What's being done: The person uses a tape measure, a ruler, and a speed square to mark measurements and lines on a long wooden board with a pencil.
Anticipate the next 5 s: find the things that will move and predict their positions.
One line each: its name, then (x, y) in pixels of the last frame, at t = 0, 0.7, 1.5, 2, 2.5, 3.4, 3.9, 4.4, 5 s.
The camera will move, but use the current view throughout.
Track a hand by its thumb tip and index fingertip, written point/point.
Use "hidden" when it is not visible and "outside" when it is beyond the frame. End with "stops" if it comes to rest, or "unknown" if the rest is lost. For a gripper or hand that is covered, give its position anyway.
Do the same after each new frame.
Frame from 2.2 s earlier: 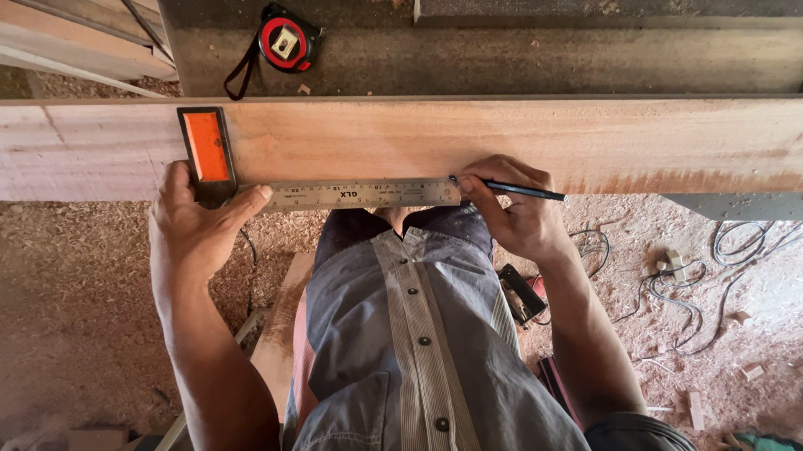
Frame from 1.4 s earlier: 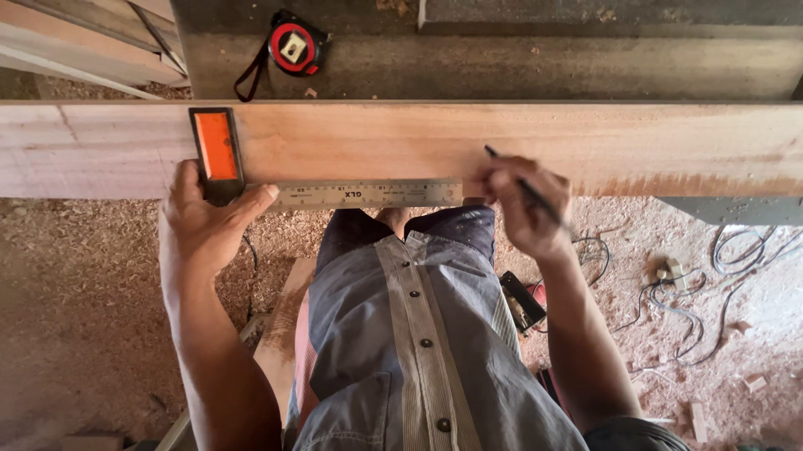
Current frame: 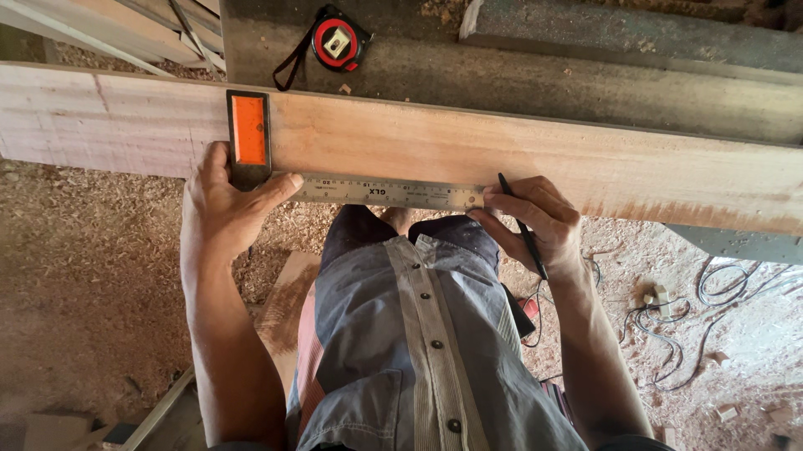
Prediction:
steel try square with orange handle: (345, 190) (346, 191) (351, 189) (347, 189) (346, 190) (344, 188) (345, 187) (343, 186) (327, 194)
dark pencil: (523, 228) (526, 226) (487, 189) (485, 192) (483, 194) (488, 193) (487, 195) (580, 212) (457, 220)
left hand: (299, 179)/(255, 171) (304, 178)/(248, 156) (307, 178)/(237, 141) (300, 179)/(252, 163) (301, 182)/(255, 170) (300, 180)/(255, 165) (299, 179)/(254, 167) (298, 177)/(248, 160) (277, 177)/(267, 168)
right hand: (475, 212)/(489, 196) (477, 213)/(493, 197) (445, 182)/(439, 176) (441, 182)/(437, 179) (441, 183)/(438, 178) (449, 185)/(442, 178) (450, 185)/(443, 179) (564, 183)/(551, 162) (432, 223)/(443, 202)

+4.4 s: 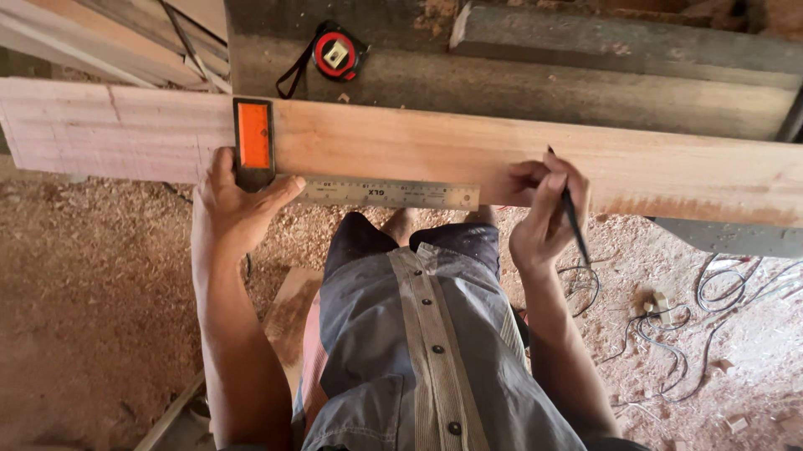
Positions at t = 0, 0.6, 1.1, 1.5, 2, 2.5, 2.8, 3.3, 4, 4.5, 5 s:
steel try square with orange handle: (344, 190) (330, 197) (384, 160) (389, 160) (394, 157) (392, 153) (392, 153) stops
dark pencil: (570, 209) (454, 219) (432, 270) (406, 280) (488, 260) (455, 234) (436, 222) (449, 223) (456, 214) (443, 215) (451, 229)
left hand: (301, 182)/(253, 167) (282, 181)/(271, 174) (349, 124)/(309, 78) (375, 98)/(382, 55) (385, 93)/(371, 54) (385, 93)/(368, 52) (384, 95)/(368, 52) (387, 93)/(372, 48) (379, 91)/(375, 40) (381, 92)/(376, 44) (386, 91)/(373, 46)
right hand: (554, 182)/(541, 163) (431, 222)/(441, 202) (403, 243)/(394, 231) (382, 268)/(383, 252) (462, 239)/(458, 216) (432, 215)/(439, 198) (416, 209)/(422, 192) (429, 206)/(427, 197) (436, 202)/(438, 184) (424, 203)/(427, 185) (432, 214)/(432, 205)

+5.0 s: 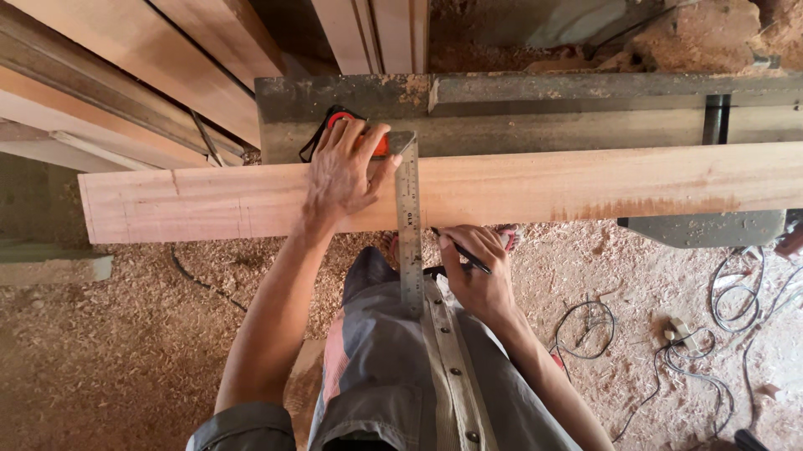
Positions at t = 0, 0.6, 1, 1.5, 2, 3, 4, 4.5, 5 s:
steel try square with orange handle: (408, 199) (408, 199) (408, 199) (422, 203) (436, 202) stops
dark pencil: (462, 251) (452, 242) (448, 246) (490, 230) (489, 240) (491, 254) (480, 245) (490, 234) (488, 238)
left hand: (396, 156)/(382, 127) (396, 158)/(384, 123) (396, 158)/(385, 127) (411, 161)/(398, 129) (425, 158)/(412, 132) stops
right hand: (445, 240)/(443, 234) (437, 235)/(436, 220) (432, 236)/(430, 222) (476, 219)/(475, 205) (476, 228)/(476, 214) (475, 240)/(470, 234) (465, 234)/(466, 220) (476, 224)/(479, 206) (474, 227)/(478, 211)

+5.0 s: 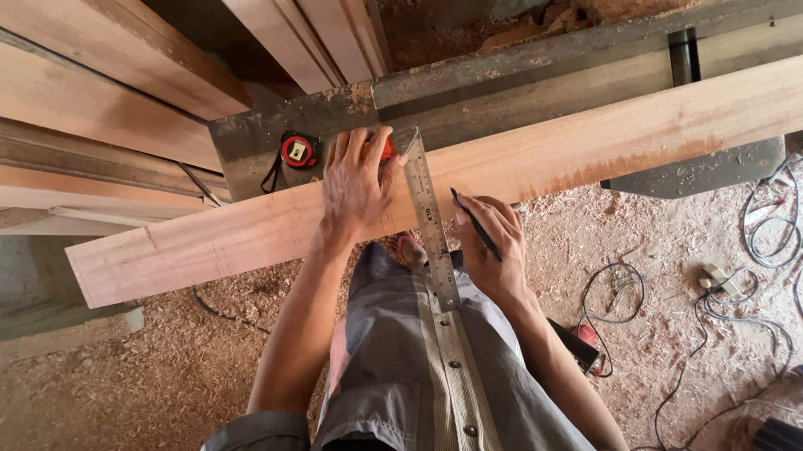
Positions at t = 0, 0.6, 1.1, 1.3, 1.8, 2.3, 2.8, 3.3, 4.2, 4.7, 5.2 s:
steel try square with orange handle: (423, 195) (422, 198) (423, 198) (417, 199) (484, 192) (639, 242) (703, 201) (603, 189) (607, 190) stops
dark pencil: (477, 224) (471, 227) (491, 239) (502, 242) (541, 252) (688, 253) (744, 210) (790, 163) (771, 177) (779, 178) (769, 183)
left hand: (402, 155)/(384, 129) (402, 155)/(384, 130) (403, 155)/(386, 130) (399, 161)/(381, 132) (462, 188)/(433, 162) (670, 233)/(635, 204) (690, 186)/(619, 166) (563, 190)/(525, 177) (554, 200)/(501, 213) (564, 199)/(494, 206) (563, 195)/(483, 200)
right hand: (460, 216)/(461, 198) (453, 217)/(453, 202) (474, 225)/(472, 217) (486, 228)/(485, 217) (526, 240)/(531, 216) (671, 251)/(669, 245) (746, 190)/(753, 187) (773, 146)/(781, 129) (733, 163)/(733, 146) (737, 164)/(738, 147) (732, 167)/(732, 151)

